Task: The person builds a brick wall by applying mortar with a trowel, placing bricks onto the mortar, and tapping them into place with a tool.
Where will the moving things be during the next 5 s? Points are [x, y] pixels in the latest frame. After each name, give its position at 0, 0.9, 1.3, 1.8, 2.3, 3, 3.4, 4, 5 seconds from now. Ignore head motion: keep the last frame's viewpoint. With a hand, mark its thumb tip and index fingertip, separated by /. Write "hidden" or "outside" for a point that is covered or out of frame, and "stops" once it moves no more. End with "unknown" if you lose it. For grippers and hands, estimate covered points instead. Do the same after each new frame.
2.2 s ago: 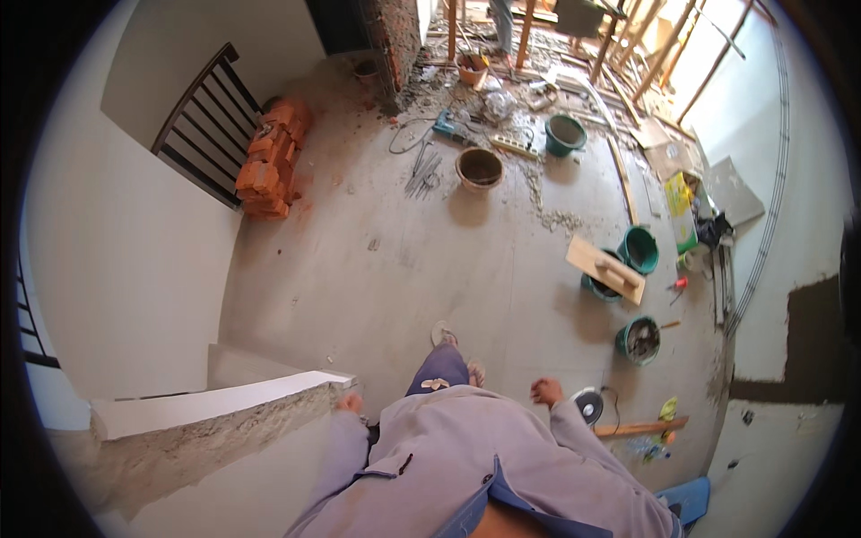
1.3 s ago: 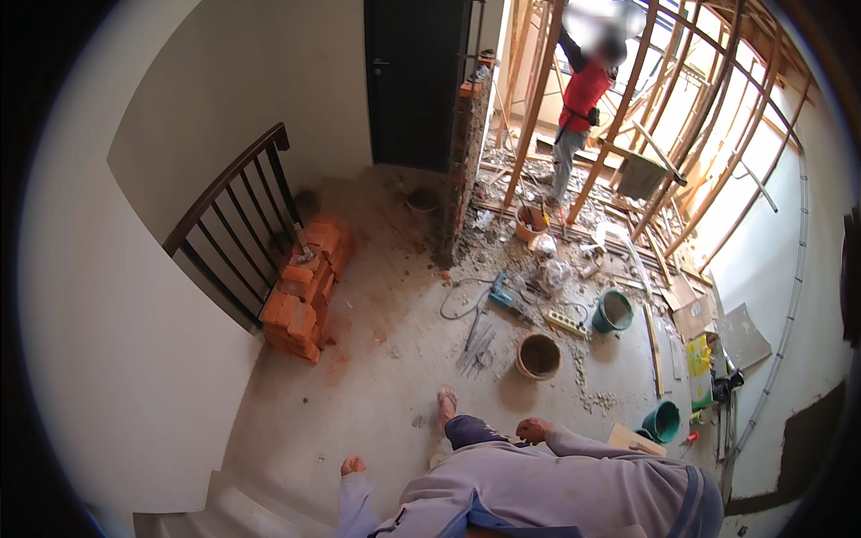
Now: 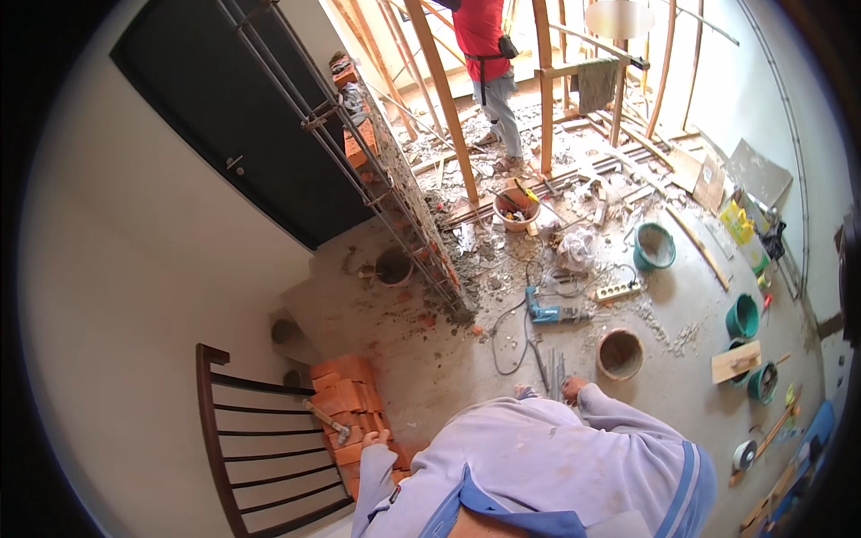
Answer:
orange clay brick: hidden hidden hidden hidden hidden [332, 378] [314, 381] [322, 290] [382, 87]
left hand: [388, 432]/[381, 436] [397, 429]/[392, 435] [314, 348]/[308, 353] [310, 309]/[313, 302] [291, 278]/[302, 275] [277, 247]/[293, 251] [288, 252]/[301, 255] [287, 276]/[319, 272] [362, 91]/[389, 70]
right hand: [566, 400]/[566, 400] [477, 345]/[479, 348] [436, 320]/[435, 333] [395, 312]/[400, 315] [355, 319]/[357, 319] [316, 378]/[318, 384] [322, 379]/[324, 389] [299, 293]/[314, 295] [340, 246]/[350, 257]

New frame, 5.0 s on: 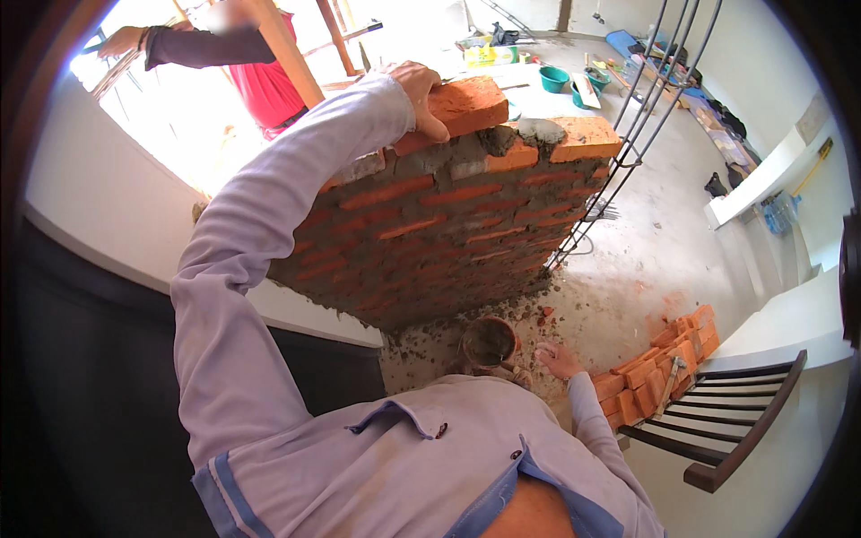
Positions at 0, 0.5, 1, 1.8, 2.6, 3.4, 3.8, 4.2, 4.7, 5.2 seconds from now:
steel trowel with wooden handle: [496, 364] [496, 364] [496, 364] [497, 356] [575, 259] [433, 59] [432, 89] [429, 85] [433, 56] [446, 49]
orange clay brick: [455, 110] [456, 119] [438, 126] hidden [446, 128] [444, 125] [440, 132] [440, 130] [441, 125] [452, 126]
left hand: [437, 137]/[431, 86] [435, 142]/[427, 98] [417, 158]/[410, 102] [395, 141]/[388, 105] [397, 170]/[398, 117] [411, 157]/[399, 117] [407, 159]/[400, 114] [408, 158]/[401, 121] stops
right hand: [537, 352]/[538, 347] [520, 350]/[519, 348] [499, 357]/[500, 352] [501, 372]/[513, 375] [606, 337]/[608, 310] [474, 131]/[465, 104] [486, 136]/[464, 109] [476, 134]/[450, 102] [488, 133]/[461, 102] [482, 96]/[461, 64]

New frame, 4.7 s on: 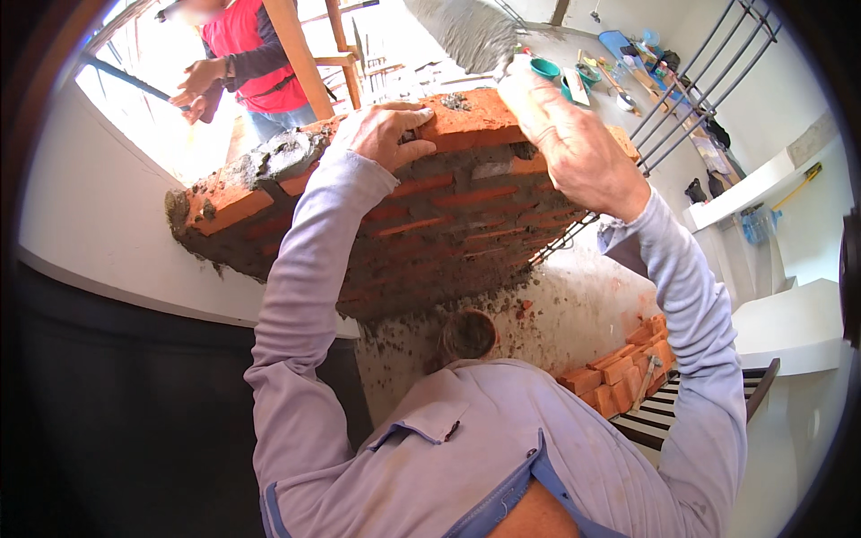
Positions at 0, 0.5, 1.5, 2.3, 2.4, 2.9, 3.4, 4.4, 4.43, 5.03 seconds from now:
steel trowel with wooden handle: [484, 43] [506, 39] [556, 176] [576, 302] [559, 328] [482, 348] [472, 347] [472, 350] [472, 350] [454, 344]
left hand: [429, 147]/[424, 111] [428, 145]/[429, 108] [407, 89]/[435, 72] [458, 170]/[466, 157] [468, 266]/[490, 274] [442, 447]/[427, 420] [434, 443]/[427, 427] unknown
right hand: [536, 139]/[512, 101] [544, 101]/[522, 60] [568, 262]/[575, 248] [579, 332]/[583, 326] [562, 366]/[568, 357] [476, 370]/[478, 370] [470, 364]/[473, 363] [464, 368]/[468, 370] [464, 367]/[468, 369] [447, 357]/[446, 361]

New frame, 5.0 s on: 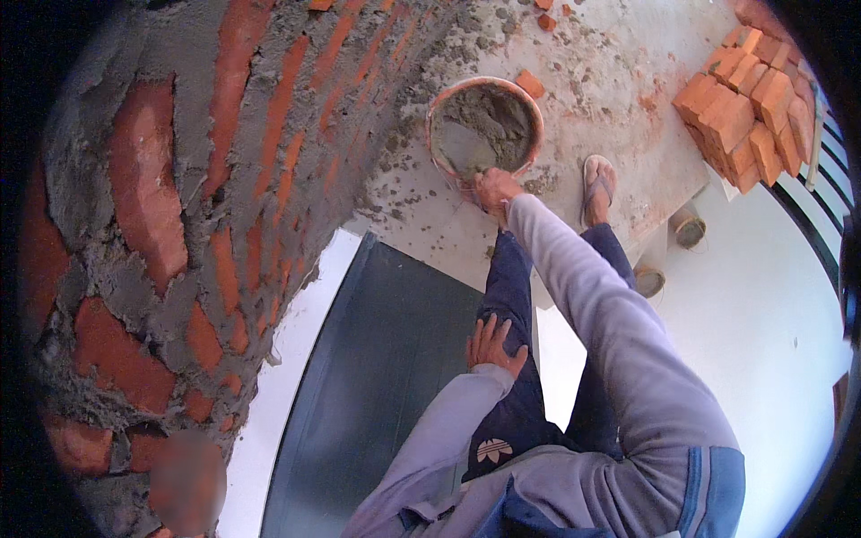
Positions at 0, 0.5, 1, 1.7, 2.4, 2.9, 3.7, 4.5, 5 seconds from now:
steel trowel with wooden handle: [471, 156] [497, 145] [490, 164] [503, 162] hidden hidden hidden [503, 135] [493, 147]
left hand: [523, 353]/[506, 325] [522, 349]/[507, 320] [519, 353]/[502, 324] [522, 346]/[506, 316] [448, 346]/[434, 311] unknown
right hand: [475, 189]/[479, 191] [504, 174]/[507, 168] [496, 187]/[502, 187] [545, 196]/[540, 186] unknown

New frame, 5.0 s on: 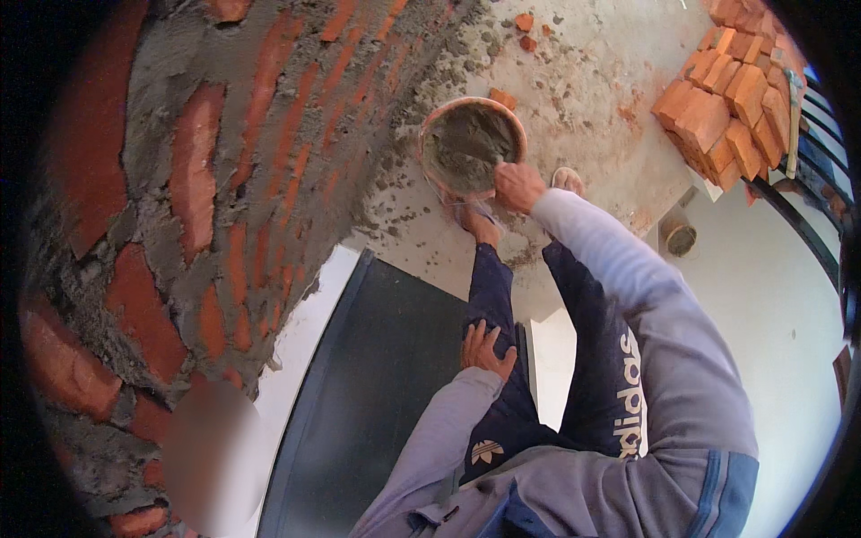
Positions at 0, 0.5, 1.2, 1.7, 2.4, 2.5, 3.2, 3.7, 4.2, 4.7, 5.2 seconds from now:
steel trowel with wooden handle: [490, 153] [506, 150] [499, 174] hidden hidden hidden hidden [545, 166] [461, 178] [485, 170] [504, 164]
left hand: [514, 351]/[498, 326] [505, 349]/[491, 326] [497, 346]/[485, 321] [432, 308]/[420, 280] [444, 293]/[440, 273] [436, 296]/[431, 276] [417, 315]/[413, 294] [486, 381]/[462, 338] [495, 359]/[478, 327] [498, 355]/[482, 324] [496, 352]/[479, 322]
right hand: [500, 187]/[501, 176] [500, 177]/[512, 175] [536, 219]/[531, 208] unknown

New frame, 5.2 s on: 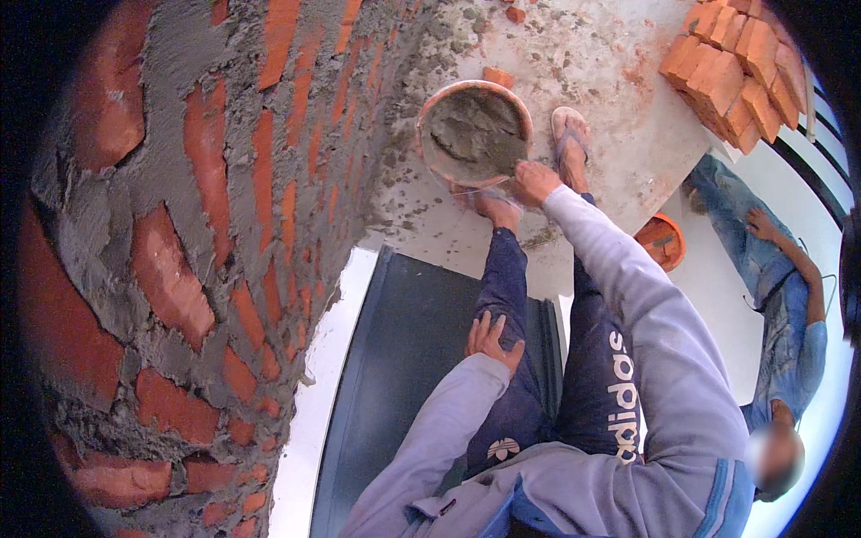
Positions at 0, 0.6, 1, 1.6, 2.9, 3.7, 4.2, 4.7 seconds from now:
steel trowel with wooden handle: [503, 156] [483, 157] [558, 242] hidden hidden [707, 102] [713, 85] [739, 140]
orange clay brick: [704, 71] [704, 71] [704, 71] [704, 71] [704, 71] [704, 71] [706, 70] [679, 72]
left hand: [521, 346]/[501, 318] [517, 350]/[498, 320] [500, 330]/[482, 302] [448, 303]/[427, 277] [466, 326]/[451, 297] [484, 345]/[469, 322] [543, 355]/[526, 335] [564, 247]/[543, 227]
right hand: [511, 181]/[519, 181] [504, 193]/[506, 184] [625, 304]/[620, 287] unknown

